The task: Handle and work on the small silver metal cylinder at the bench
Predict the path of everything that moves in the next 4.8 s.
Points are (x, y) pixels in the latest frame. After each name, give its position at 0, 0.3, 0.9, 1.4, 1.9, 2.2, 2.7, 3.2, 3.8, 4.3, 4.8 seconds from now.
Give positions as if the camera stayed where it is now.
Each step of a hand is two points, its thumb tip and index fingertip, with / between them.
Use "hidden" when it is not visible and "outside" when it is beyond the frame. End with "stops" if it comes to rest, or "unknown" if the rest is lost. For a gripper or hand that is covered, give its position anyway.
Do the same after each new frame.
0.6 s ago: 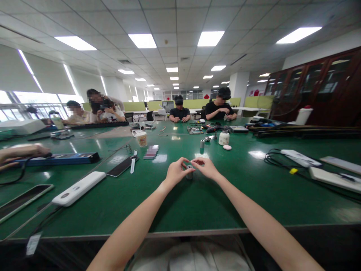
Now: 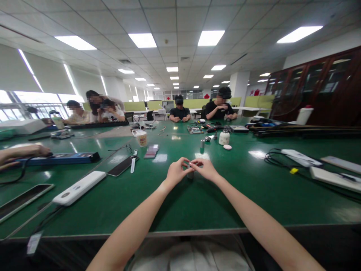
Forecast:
left hand: (194, 169)/(189, 163) (194, 169)/(190, 163) (193, 168)/(191, 161) (193, 166)/(193, 165) (191, 163)/(191, 163) (184, 162)/(184, 162) (181, 168)/(180, 168) (183, 162)/(184, 163) (191, 165)/(192, 166) (195, 172)/(192, 161) (194, 172)/(192, 165)
right hand: (191, 165)/(190, 165) (191, 165)/(190, 165) (195, 158)/(191, 163) (193, 162)/(191, 166) (193, 163)/(191, 166) (193, 164)/(190, 166) (192, 164)/(190, 166) (193, 164)/(191, 169) (193, 163)/(192, 170) (192, 162)/(191, 165) (199, 159)/(198, 159)

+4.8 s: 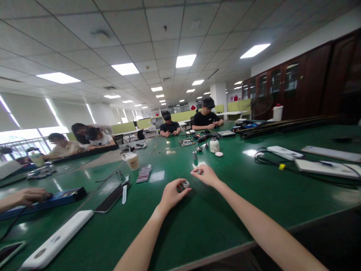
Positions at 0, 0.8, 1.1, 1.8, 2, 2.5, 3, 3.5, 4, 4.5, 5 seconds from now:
left hand: (190, 189)/(187, 182) (191, 189)/(187, 181) (191, 189)/(187, 181) (190, 189)/(187, 181) (190, 189)/(187, 182) (189, 189)/(193, 183) (189, 189)/(194, 181) (188, 189)/(193, 181) (185, 180)/(188, 176) (181, 189)/(182, 184) (179, 188)/(181, 186)
right hand: (192, 173)/(192, 173) (195, 178)/(195, 177) (186, 180)/(185, 180) (186, 181)/(184, 180) (186, 181)/(185, 181) (189, 175)/(188, 177) stops

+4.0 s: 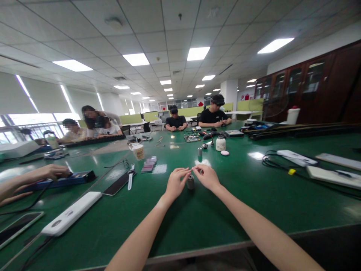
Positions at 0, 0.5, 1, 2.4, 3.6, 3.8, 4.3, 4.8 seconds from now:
left hand: (189, 174)/(193, 171) (184, 182)/(186, 178) (182, 182)/(184, 180) (191, 176)/(192, 170) (194, 185)/(193, 176) (194, 185)/(193, 176) (194, 185)/(193, 176) (195, 183)/(191, 171)
right hand: (194, 169)/(192, 171) (194, 169)/(192, 172) (194, 170)/(192, 172) (194, 171)/(193, 174) (192, 169)/(192, 171) (197, 169)/(197, 169) (200, 180)/(200, 178) (193, 172)/(192, 171)

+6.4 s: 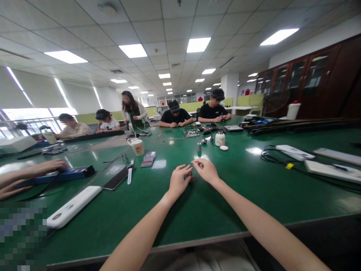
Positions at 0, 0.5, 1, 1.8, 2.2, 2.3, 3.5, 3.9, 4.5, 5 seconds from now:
left hand: (191, 177)/(193, 168) (184, 168)/(185, 165) (183, 175)/(185, 170) (187, 168)/(188, 164) (189, 170)/(190, 163) (191, 173)/(189, 162) (192, 176)/(190, 167) stops
right hand: (194, 163)/(192, 163) (194, 162)/(192, 163) (194, 163)/(192, 164) (194, 164)/(192, 164) (194, 164)/(192, 165) (193, 165)/(191, 165) (199, 173)/(199, 172) (195, 164)/(193, 164) (189, 168)/(188, 167) (189, 169)/(188, 170)

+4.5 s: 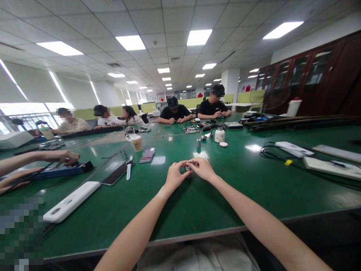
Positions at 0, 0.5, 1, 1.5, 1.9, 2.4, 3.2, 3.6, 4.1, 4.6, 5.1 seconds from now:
left hand: (191, 172)/(190, 162) (191, 172)/(189, 162) (189, 166)/(190, 164) (184, 161)/(184, 160) (179, 170)/(176, 169) (180, 163)/(179, 163) (189, 165)/(190, 164) (189, 167)/(189, 164) (190, 173)/(188, 166) stops
right hand: (188, 164)/(187, 163) (188, 165)/(188, 166) (191, 158)/(193, 166) (193, 157)/(193, 164) (193, 157)/(193, 164) (193, 158)/(193, 165) (192, 160)/(193, 166) (191, 162)/(191, 164) (188, 166)/(187, 165) (197, 166)/(197, 166) (198, 171)/(198, 170)

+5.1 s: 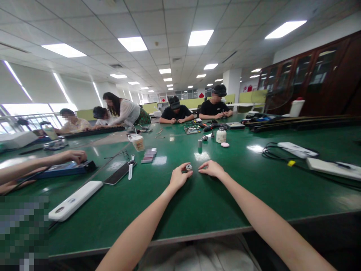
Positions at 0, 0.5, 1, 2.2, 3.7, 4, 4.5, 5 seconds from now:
left hand: (192, 173)/(191, 163) (191, 173)/(191, 163) (191, 174)/(192, 164) (183, 163)/(182, 163) (192, 170)/(191, 164) stops
right hand: (200, 172)/(200, 170) (192, 161)/(190, 161) (190, 165)/(187, 164) (199, 161)/(200, 168) (197, 164)/(191, 163) (196, 164)/(190, 166) (191, 166)/(190, 165) (195, 160)/(194, 160)

